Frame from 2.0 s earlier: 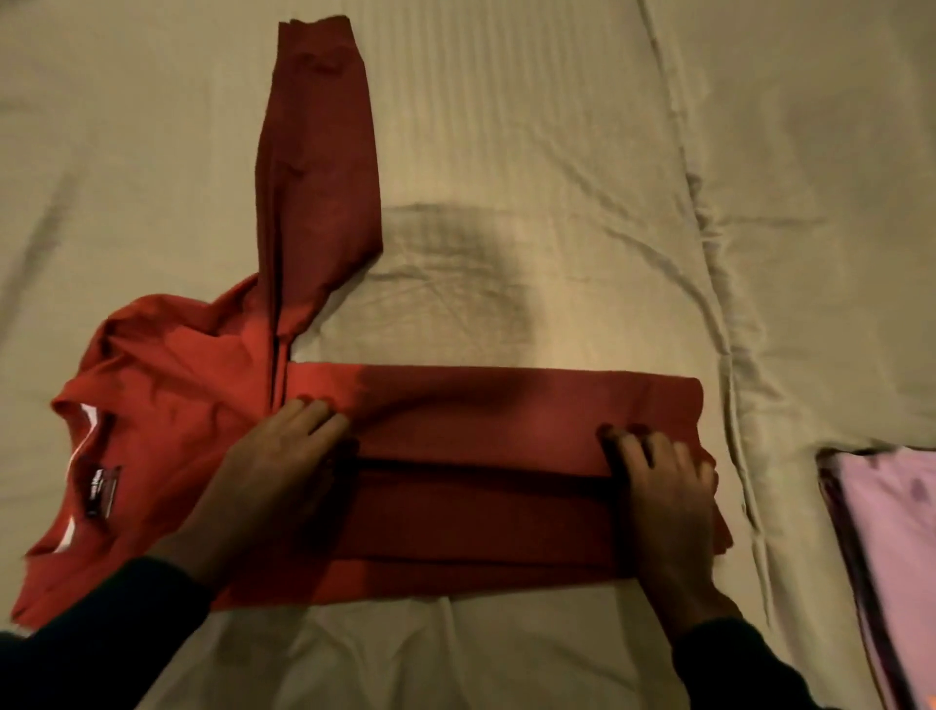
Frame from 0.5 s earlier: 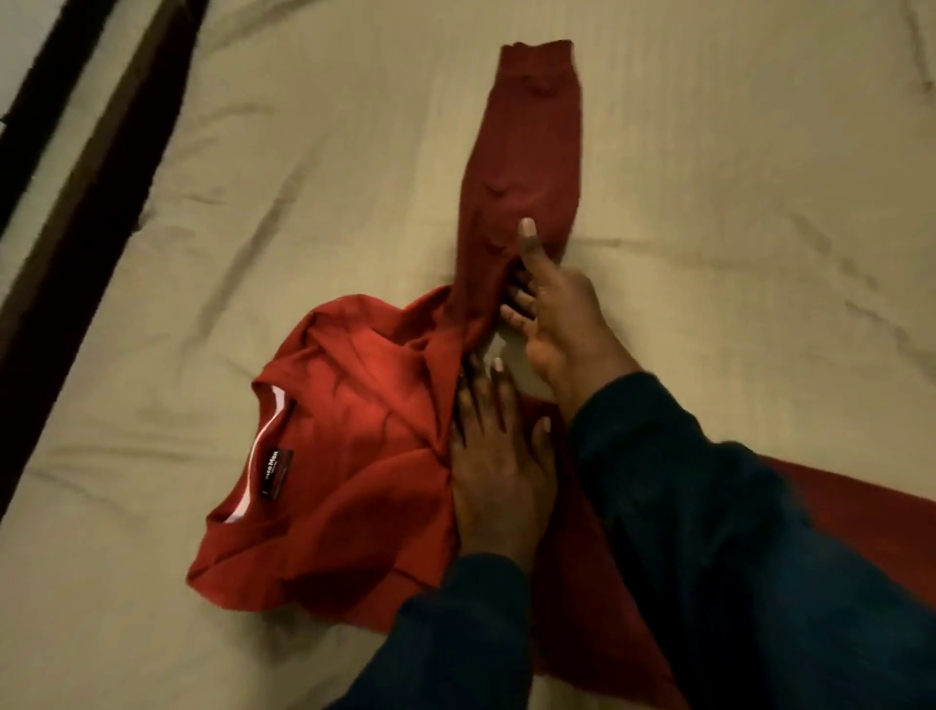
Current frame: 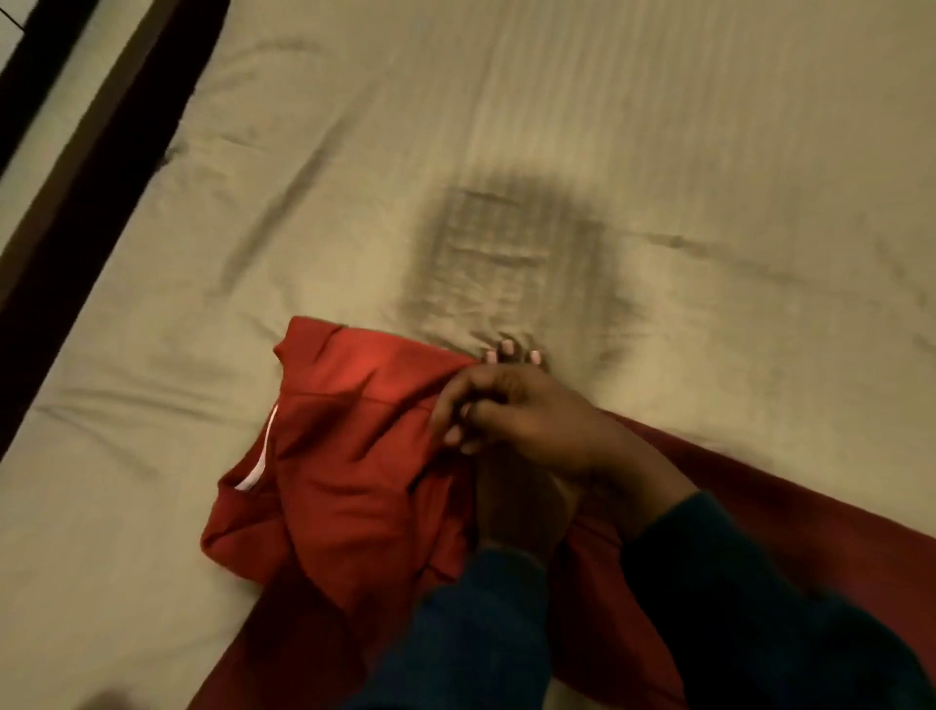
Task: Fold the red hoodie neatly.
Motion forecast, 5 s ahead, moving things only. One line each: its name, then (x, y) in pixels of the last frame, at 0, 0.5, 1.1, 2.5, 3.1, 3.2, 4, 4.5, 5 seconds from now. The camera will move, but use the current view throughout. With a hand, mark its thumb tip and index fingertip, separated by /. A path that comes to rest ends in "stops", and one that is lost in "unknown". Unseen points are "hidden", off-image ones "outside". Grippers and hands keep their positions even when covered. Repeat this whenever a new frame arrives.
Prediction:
red sweatshirt: (512, 512) (504, 503) (478, 494) (547, 532) (598, 581) (565, 574) (442, 625) (544, 561) (583, 547)
right hand: (469, 414)/(435, 412) (516, 358)/(511, 344) (439, 325)/(457, 336) (866, 587)/(897, 529) (616, 641)/(610, 614) (445, 671)/(446, 661) outside (626, 624)/(601, 618) (692, 438)/(732, 481)

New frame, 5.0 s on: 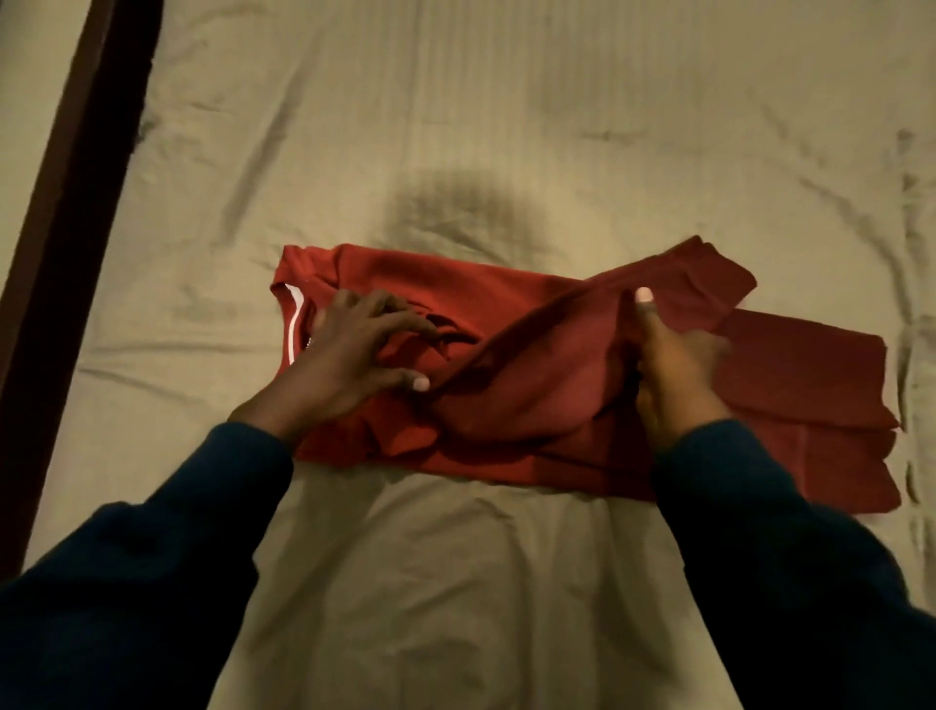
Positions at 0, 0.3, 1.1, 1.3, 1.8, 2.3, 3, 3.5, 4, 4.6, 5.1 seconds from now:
red sweatshirt: (570, 381) (568, 371) (563, 387) (565, 388) (557, 389) (556, 381) (564, 382) (555, 385) (579, 388) (561, 380) (594, 376)
left hand: (433, 379)/(435, 332) (444, 362)/(435, 349) (430, 298)/(428, 293) (425, 286)/(421, 285) (449, 317)/(438, 312) (420, 270)/(416, 283) (574, 296)/(567, 263) (504, 340)/(498, 290) (440, 315)/(411, 267) (730, 358)/(738, 328) (622, 301)/(716, 335)
right hand: (638, 277)/(679, 321) (700, 259)/(726, 270) (654, 525)/(663, 505) (733, 501)/(719, 487) (562, 477)/(631, 469) (859, 419)/(883, 374) (743, 340)/(768, 307) (760, 376)/(785, 333) (755, 375)/(779, 330) (867, 396)/(878, 413) (683, 398)/(697, 332)

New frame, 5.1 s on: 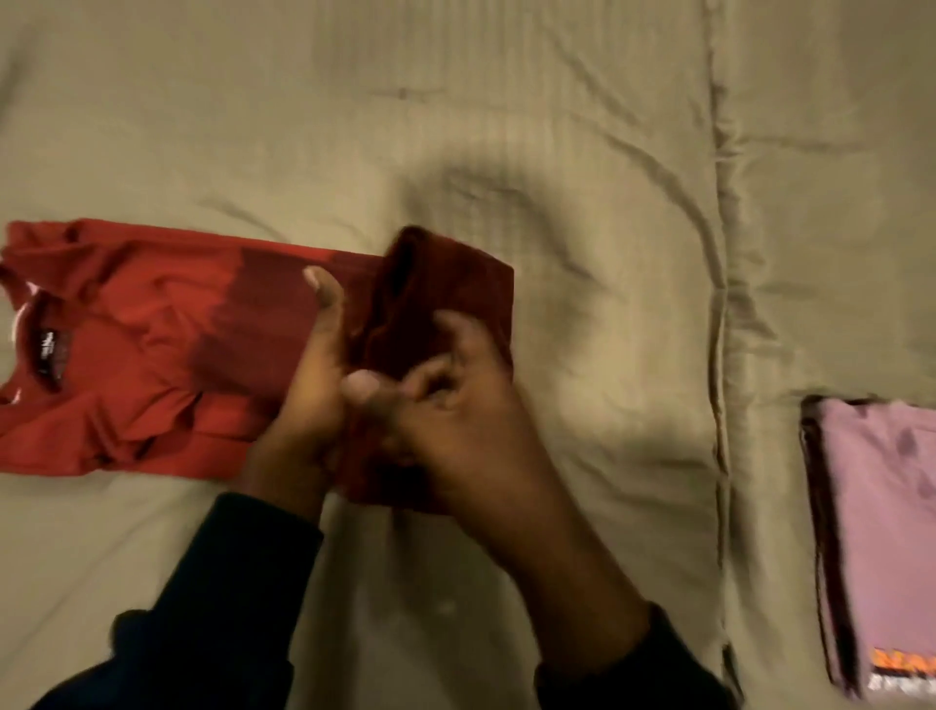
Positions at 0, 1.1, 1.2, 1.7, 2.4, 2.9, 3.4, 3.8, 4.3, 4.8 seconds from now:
red sweatshirt: (271, 359) (229, 365) (204, 365) (20, 330) (60, 337) (114, 339) (99, 343) (95, 336) (174, 327) (329, 439)
left hand: (334, 272)/(454, 306) (245, 280)/(321, 252) (220, 265)/(313, 254) outside/(12, 246) outside (81, 282)/(77, 228) (97, 279)/(86, 216) (149, 238)/(114, 191) outside/(232, 343) (222, 345)/(234, 358)
right hand: (351, 380)/(412, 304) (427, 366)/(435, 336) (349, 349)/(380, 302) outside (91, 312)/(136, 250) (141, 312)/(176, 256) (173, 373)/(234, 333) (123, 358)/(162, 318) (88, 519)/(68, 486) (467, 419)/(467, 418)

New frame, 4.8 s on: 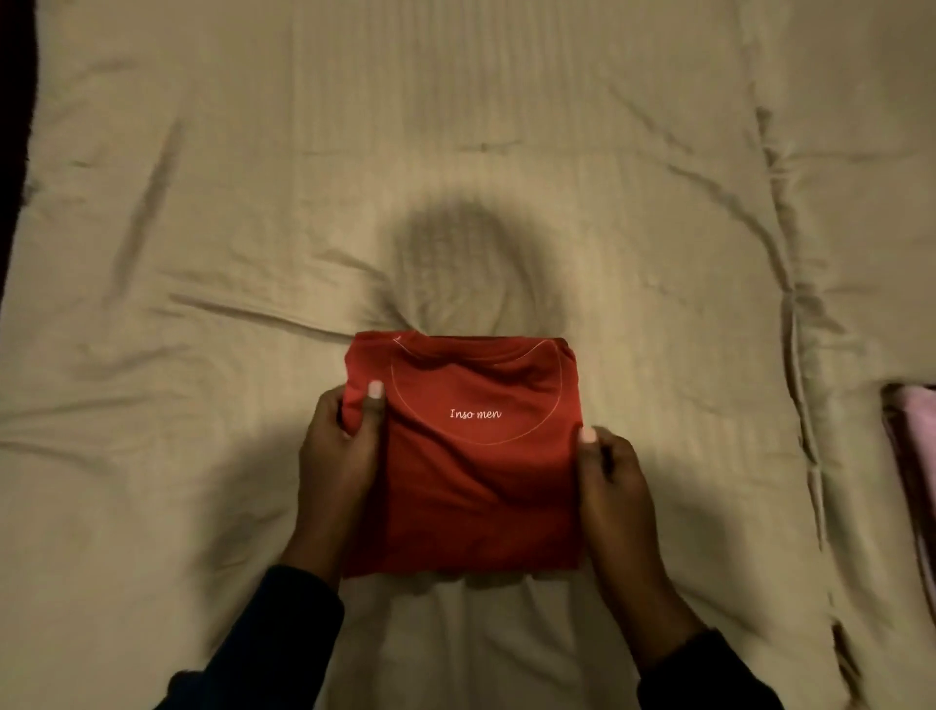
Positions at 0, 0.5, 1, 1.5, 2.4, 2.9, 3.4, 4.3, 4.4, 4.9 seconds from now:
red sweatshirt: (465, 454) (463, 445) (474, 470) (848, 709) outside outside outside outside outside hidden
folded pink T-shirt: (917, 476) (917, 476) (917, 476) (917, 476) (917, 476) (917, 476) (917, 476) (878, 390) (905, 397) hidden
left hand: (375, 379)/(373, 389) (352, 341)/(349, 361) (402, 395)/(423, 390) (830, 688)/(699, 585) outside outside outside/(910, 473) outside outside unknown
right hand: (584, 428)/(578, 427) (575, 362)/(569, 388) (555, 435)/(550, 403) outside/(900, 564) outside outside outside outside outside unknown

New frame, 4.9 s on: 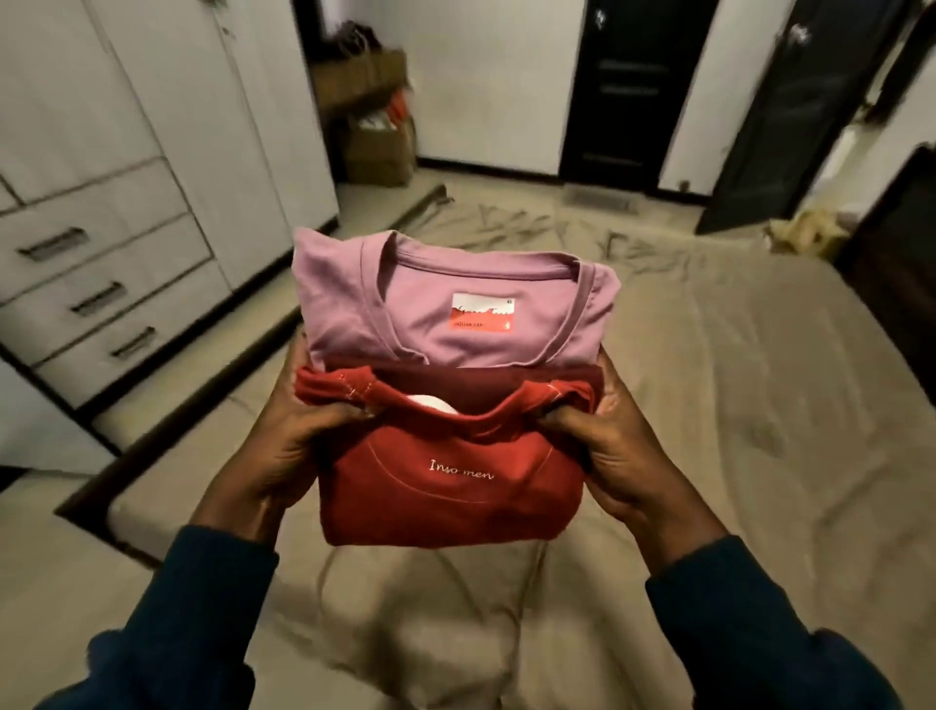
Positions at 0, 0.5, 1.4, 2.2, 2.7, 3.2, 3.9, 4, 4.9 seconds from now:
red sweatshirt: (450, 461) outside outside outside outside outside outside outside outside
folded pink T-shirt: (456, 310) outside outside outside outside hidden outside outside outside
left hand: (383, 445)/(360, 334) outside unknown
right hand: (526, 428)/(541, 343) (34, 62)/outside outside outside outside outside outside outside outside

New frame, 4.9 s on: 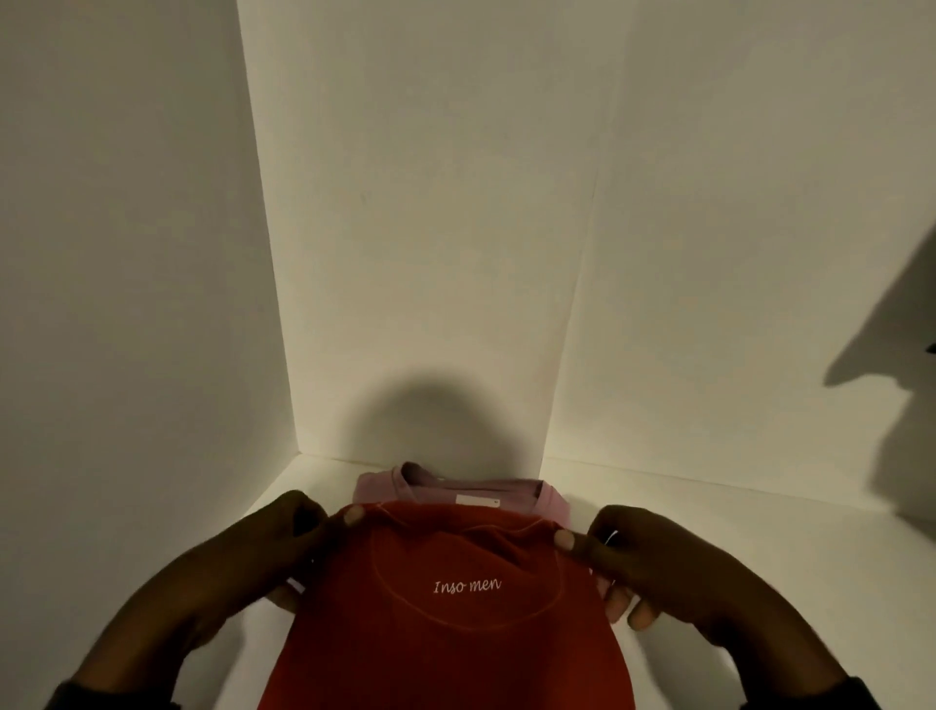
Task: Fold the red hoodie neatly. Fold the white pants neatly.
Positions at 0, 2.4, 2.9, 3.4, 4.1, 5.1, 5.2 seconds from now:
red sweatshirt: (456, 622) (454, 639) (464, 658) (496, 703) (496, 703) hidden hidden
right hand: (552, 529)/(577, 558) (544, 542)/(554, 509) (596, 694)/(556, 559) outside unknown

